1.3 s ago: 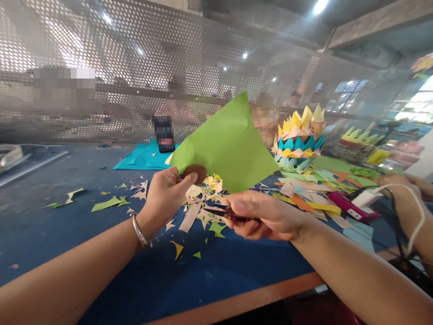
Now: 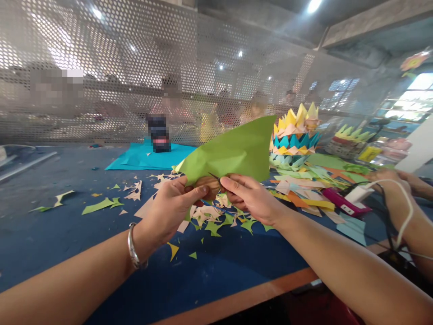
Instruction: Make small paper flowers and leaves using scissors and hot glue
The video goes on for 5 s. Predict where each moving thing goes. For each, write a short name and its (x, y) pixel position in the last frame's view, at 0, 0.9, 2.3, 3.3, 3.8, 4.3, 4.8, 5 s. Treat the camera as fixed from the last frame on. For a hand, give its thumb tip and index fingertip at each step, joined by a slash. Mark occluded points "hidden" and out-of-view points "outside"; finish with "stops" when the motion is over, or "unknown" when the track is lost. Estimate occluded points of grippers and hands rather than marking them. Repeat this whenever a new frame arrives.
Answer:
large green paper sheet: (233, 155) (234, 148) (239, 144) (238, 142) (241, 143) (239, 156) (239, 163) (238, 165)
left hand: (213, 188)/(216, 186) (214, 188)/(214, 185) (218, 188)/(216, 184) (214, 187)/(212, 183) (214, 187)/(212, 181) (213, 187)/(194, 180) (212, 184)/(203, 169) (212, 186)/(201, 166)
right hand: (219, 177)/(227, 192) (221, 176)/(231, 192) (223, 178)/(232, 193) (224, 176)/(226, 193) (222, 176)/(229, 193) (222, 180)/(231, 195) (220, 182)/(235, 196) (220, 182)/(236, 196)

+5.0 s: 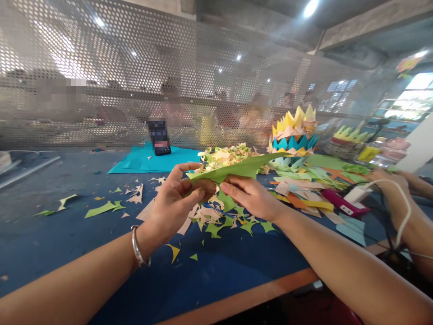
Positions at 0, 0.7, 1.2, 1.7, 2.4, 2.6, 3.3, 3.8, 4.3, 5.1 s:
large green paper sheet: (237, 168) (232, 174) (230, 174) (234, 170) (239, 173) (238, 175) (242, 183) (240, 186) (223, 199) (232, 227)
small scissors: hidden hidden hidden (229, 189) (226, 185) hidden hidden hidden (220, 185) (236, 168)
left hand: (211, 189)/(200, 169) (211, 189)/(201, 167) (212, 190)/(201, 168) (206, 186)/(196, 169) (212, 188)/(208, 189) (211, 184)/(204, 187) (214, 189)/(205, 189) (214, 191)/(205, 195) (206, 184)/(200, 183) (216, 193)/(215, 196)
right hand: (219, 184)/(235, 198) (220, 185)/(236, 197) (220, 186)/(234, 198) (213, 199)/(228, 198) (214, 192)/(223, 197) (222, 183)/(224, 199) unknown

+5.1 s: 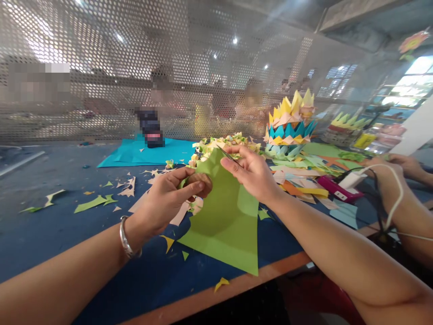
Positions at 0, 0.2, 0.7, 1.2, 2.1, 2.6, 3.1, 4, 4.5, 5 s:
large green paper sheet: (225, 217) (228, 219) (226, 192) (222, 184) (226, 194) (225, 200) (227, 205) stops
small scissors: (229, 156) (232, 153) (222, 162) (213, 171) (213, 175) (211, 173) (211, 173) (211, 176) stops
large round cardboard template: (200, 185) (201, 186) (194, 174) (193, 172) (199, 179) (197, 179) (195, 180) stops
left hand: (208, 183)/(207, 186) (210, 186)/(207, 191) (204, 174)/(197, 176) (201, 172)/(190, 173) (207, 179)/(204, 185) (206, 178)/(197, 183) (205, 180)/(202, 187) (209, 184)/(201, 194) (208, 185)/(200, 193) (208, 186)/(198, 196)
right hand: (220, 161)/(224, 159) (222, 159)/(233, 169) (222, 165)/(221, 177) (215, 167)/(219, 186) (212, 169)/(223, 188) (211, 171)/(225, 187) (210, 174)/(230, 187) (208, 177)/(231, 188) stops

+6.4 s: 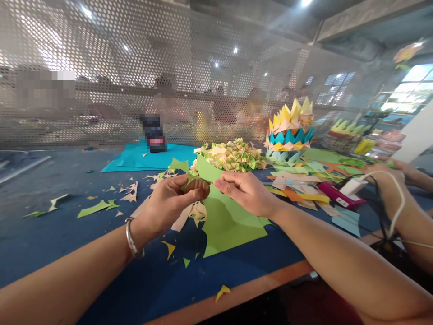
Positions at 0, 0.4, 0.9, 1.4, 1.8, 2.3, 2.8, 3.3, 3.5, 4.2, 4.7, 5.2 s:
large green paper sheet: (227, 212) (221, 207) (222, 205) (223, 207) (226, 216) stops
small scissors: (213, 183) (213, 181) (214, 183) (214, 177) (220, 185) (224, 181) (217, 177) stops
large round cardboard template: (198, 189) (195, 186) (201, 190) (202, 188) (202, 190) (207, 189) (203, 185) (205, 187) (205, 187) (204, 187) (202, 187) (200, 187)
green paper circle: hidden hidden hidden hidden (198, 183) (203, 177) (200, 173) (203, 175) (202, 175) (202, 175) (201, 176) hidden
left hand: (210, 192)/(202, 198) (206, 187)/(198, 186) (211, 192)/(201, 173) (212, 189)/(202, 167) (215, 195)/(202, 178) (214, 187)/(212, 187) (208, 182)/(208, 185) (210, 185)/(210, 188) (211, 186)/(210, 188) (210, 186)/(208, 189) (206, 186)/(206, 192) (207, 186)/(203, 196)
right hand: (211, 186)/(234, 195) (213, 183)/(234, 194) (211, 183)/(231, 194) (214, 177)/(229, 193) (205, 193)/(215, 192) (210, 187)/(223, 190) (218, 174)/(224, 192) (216, 176)/(227, 195) (216, 177)/(226, 195) (215, 176)/(230, 195) (214, 180)/(232, 195) (213, 182)/(233, 194)

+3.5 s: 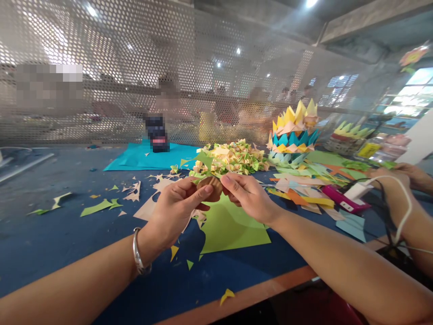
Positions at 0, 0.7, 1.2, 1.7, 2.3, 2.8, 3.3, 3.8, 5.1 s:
small scissors: (222, 180) (222, 181) (221, 181) (220, 181) (219, 184) (219, 184) (219, 185) (217, 187) (235, 177)
large round cardboard template: (210, 189) (209, 189) (207, 189) (206, 189) (206, 192) (207, 192) (207, 192) (205, 194) (203, 208)
green paper circle: (208, 177) (207, 177) (206, 178) hidden hidden hidden hidden hidden (197, 217)
left hand: (216, 188)/(215, 190) (216, 188)/(214, 191) (212, 188)/(212, 194) (212, 188)/(208, 198) (215, 192)/(213, 196) (214, 192)/(215, 197) (213, 194)/(215, 198) (212, 196)/(216, 198) (213, 211)/(205, 223)
right hand: (221, 179)/(231, 197) (221, 178)/(235, 197) (220, 183)/(238, 197) (218, 184)/(238, 196) (218, 186)/(238, 199) (217, 185)/(239, 199) (217, 185)/(241, 199) (216, 188)/(240, 201) (222, 176)/(240, 187)

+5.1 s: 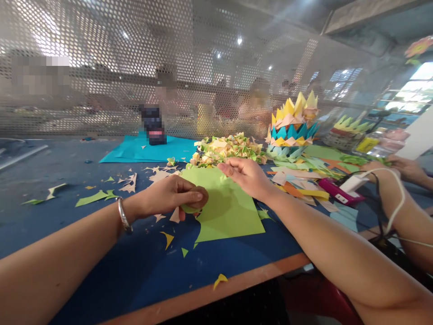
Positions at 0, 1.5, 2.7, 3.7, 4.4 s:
large green paper sheet: (225, 206) (222, 166) (217, 157) (218, 152) (218, 152)
small scissors: (230, 168) (258, 146) (247, 149) (224, 178) (221, 181)
large round cardboard template: (197, 198) (192, 213) (198, 188) (202, 203) (202, 203)
green paper circle: (191, 207) (184, 219) (198, 216) stops
left hand: (207, 201)/(199, 213) (205, 219)/(186, 229) (204, 193)/(193, 205) (169, 176)/(162, 175) (183, 190)/(175, 187)
right hand: (216, 166)/(235, 178) (250, 143)/(256, 144) (238, 153)/(243, 153) (213, 184)/(221, 185) (210, 186)/(218, 188)

